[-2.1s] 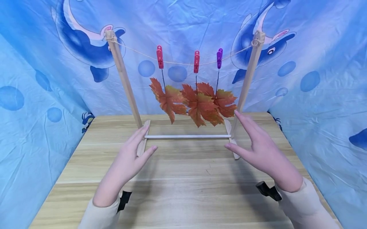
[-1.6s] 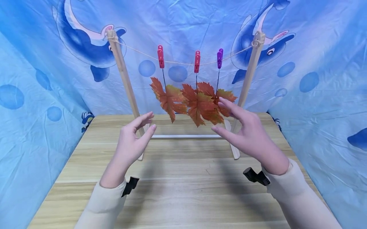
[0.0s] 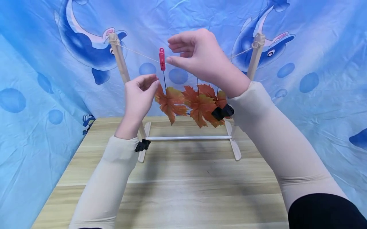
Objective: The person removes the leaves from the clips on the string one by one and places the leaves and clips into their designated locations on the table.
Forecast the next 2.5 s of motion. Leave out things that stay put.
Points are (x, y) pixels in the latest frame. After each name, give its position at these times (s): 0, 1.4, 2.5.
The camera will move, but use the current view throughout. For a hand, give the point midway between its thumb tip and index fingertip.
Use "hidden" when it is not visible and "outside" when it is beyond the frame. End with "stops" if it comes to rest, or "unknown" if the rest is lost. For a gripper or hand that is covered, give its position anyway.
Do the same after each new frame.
red clothespin: (162, 59) (163, 64) (165, 49)
left hand: (154, 77) (163, 75) (163, 83)
right hand: (163, 51) (153, 55) (158, 37)

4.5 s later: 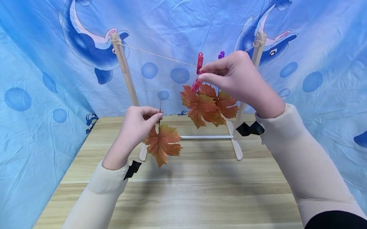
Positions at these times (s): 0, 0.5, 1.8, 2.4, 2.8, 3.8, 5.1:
orange maple leaf: (163, 144) (160, 154) (159, 177) (159, 188) (158, 192) (159, 196) (161, 196)
red clothespin: (196, 85) (200, 103) (206, 136) (209, 144) (210, 147) (211, 152) (213, 156)
left hand: (159, 115) (157, 123) (163, 147) (164, 155) (164, 159) (165, 166) (168, 167)
right hand: (196, 77) (201, 100) (205, 138) (209, 147) (209, 149) (212, 154) (214, 159)

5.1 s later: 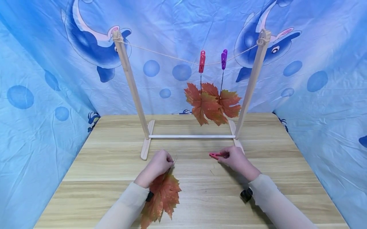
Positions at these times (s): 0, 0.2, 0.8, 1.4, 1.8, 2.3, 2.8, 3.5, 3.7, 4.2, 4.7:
left hand: (169, 166) (170, 166) (171, 161) (174, 148) (177, 143) (178, 138) (181, 130) (185, 114) (186, 108) (189, 95) (193, 83)
right hand: (216, 159) (216, 159) (216, 155) (211, 150) (208, 148) (208, 141) (209, 131) (211, 104) (210, 94) (207, 62) (203, 45)

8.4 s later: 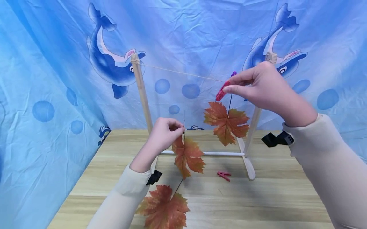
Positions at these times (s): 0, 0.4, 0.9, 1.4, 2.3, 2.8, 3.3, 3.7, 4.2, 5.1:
orange maple leaf: (188, 156) (181, 170) (174, 186) (171, 195) (168, 204) (167, 204) (170, 206) stops
red clothespin: (222, 92) (226, 109) (227, 129) (229, 141) (224, 164) (223, 171) (223, 175) (223, 177) stops
left hand: (182, 130) (175, 141) (172, 155) (168, 163) (164, 176) (164, 178) (164, 179) (166, 182) (168, 183) (171, 171)
right hand: (224, 89) (225, 107) (226, 128) (225, 141) (221, 165) (223, 175) (224, 179) (225, 181) (226, 182) (225, 175)

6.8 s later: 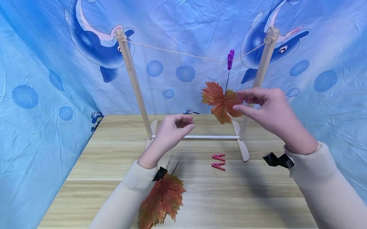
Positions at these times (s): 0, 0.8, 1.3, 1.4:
left hand: (191, 123) (205, 104) (212, 90) (214, 87)
right hand: (233, 101) (236, 62) (233, 47) (232, 46)

